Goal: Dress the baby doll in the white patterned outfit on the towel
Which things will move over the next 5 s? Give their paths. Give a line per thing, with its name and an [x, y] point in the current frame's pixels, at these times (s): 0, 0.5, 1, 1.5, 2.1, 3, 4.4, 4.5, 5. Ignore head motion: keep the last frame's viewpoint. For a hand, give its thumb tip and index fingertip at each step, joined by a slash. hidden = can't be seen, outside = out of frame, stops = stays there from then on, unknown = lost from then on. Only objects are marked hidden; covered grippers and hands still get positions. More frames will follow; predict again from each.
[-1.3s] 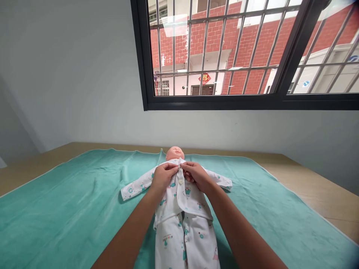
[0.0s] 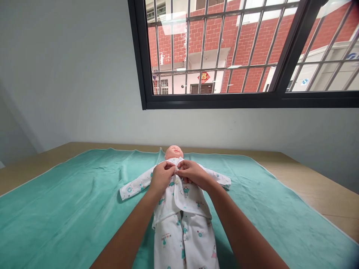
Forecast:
left hand: [176, 169]/[176, 169] [173, 166]/[174, 159] [174, 158]/[176, 161] [176, 156]/[176, 159] [177, 155]/[175, 155] [176, 158]/[175, 158] [176, 159]/[170, 154] stops
right hand: [177, 173]/[178, 172] [182, 162]/[183, 163] [177, 161]/[180, 165] [179, 155]/[179, 158] [177, 158]/[176, 160] [177, 160]/[175, 160] [175, 162]/[177, 161] stops

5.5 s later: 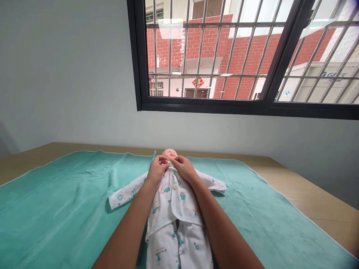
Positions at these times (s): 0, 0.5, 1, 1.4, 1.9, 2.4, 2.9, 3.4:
left hand: [170, 166]/[166, 160] [171, 166]/[170, 160] [171, 163]/[167, 157] [171, 165]/[167, 157] [162, 165]/[165, 163] [130, 191]/[132, 184] [121, 191]/[123, 184] [121, 196]/[121, 186]
right hand: [173, 162]/[174, 166] [172, 161]/[174, 165] [169, 165]/[173, 166] [172, 164]/[174, 166] [186, 163]/[183, 162] [208, 182]/[206, 179] [213, 184]/[213, 180] [243, 194]/[239, 185]

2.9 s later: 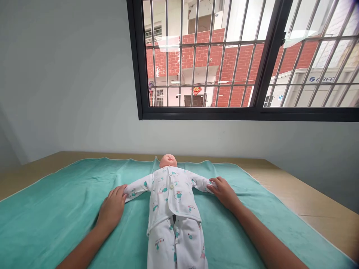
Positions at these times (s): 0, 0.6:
right hand: [208, 185]/[208, 182] [236, 194]/[234, 186]

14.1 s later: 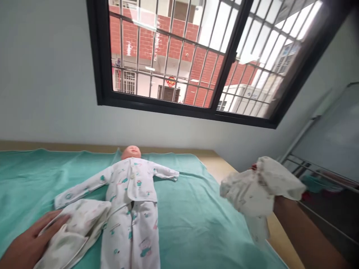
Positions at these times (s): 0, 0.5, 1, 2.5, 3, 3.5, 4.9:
cream patterned baby top: hidden hidden [18, 246] [86, 268] [186, 212] [206, 201] [206, 201]

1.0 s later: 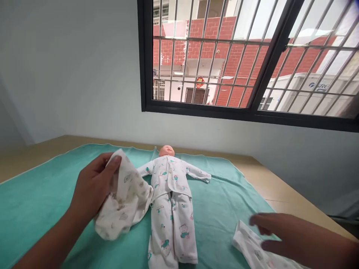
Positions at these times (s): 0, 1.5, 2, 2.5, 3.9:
cream patterned baby top: [123, 198] [177, 209] [226, 209] [245, 209] [245, 209]
left hand: [124, 158]/[124, 159] [169, 110]/[168, 117] [154, 153]/[153, 152] [162, 161]/[164, 159] [166, 159]/[170, 158]

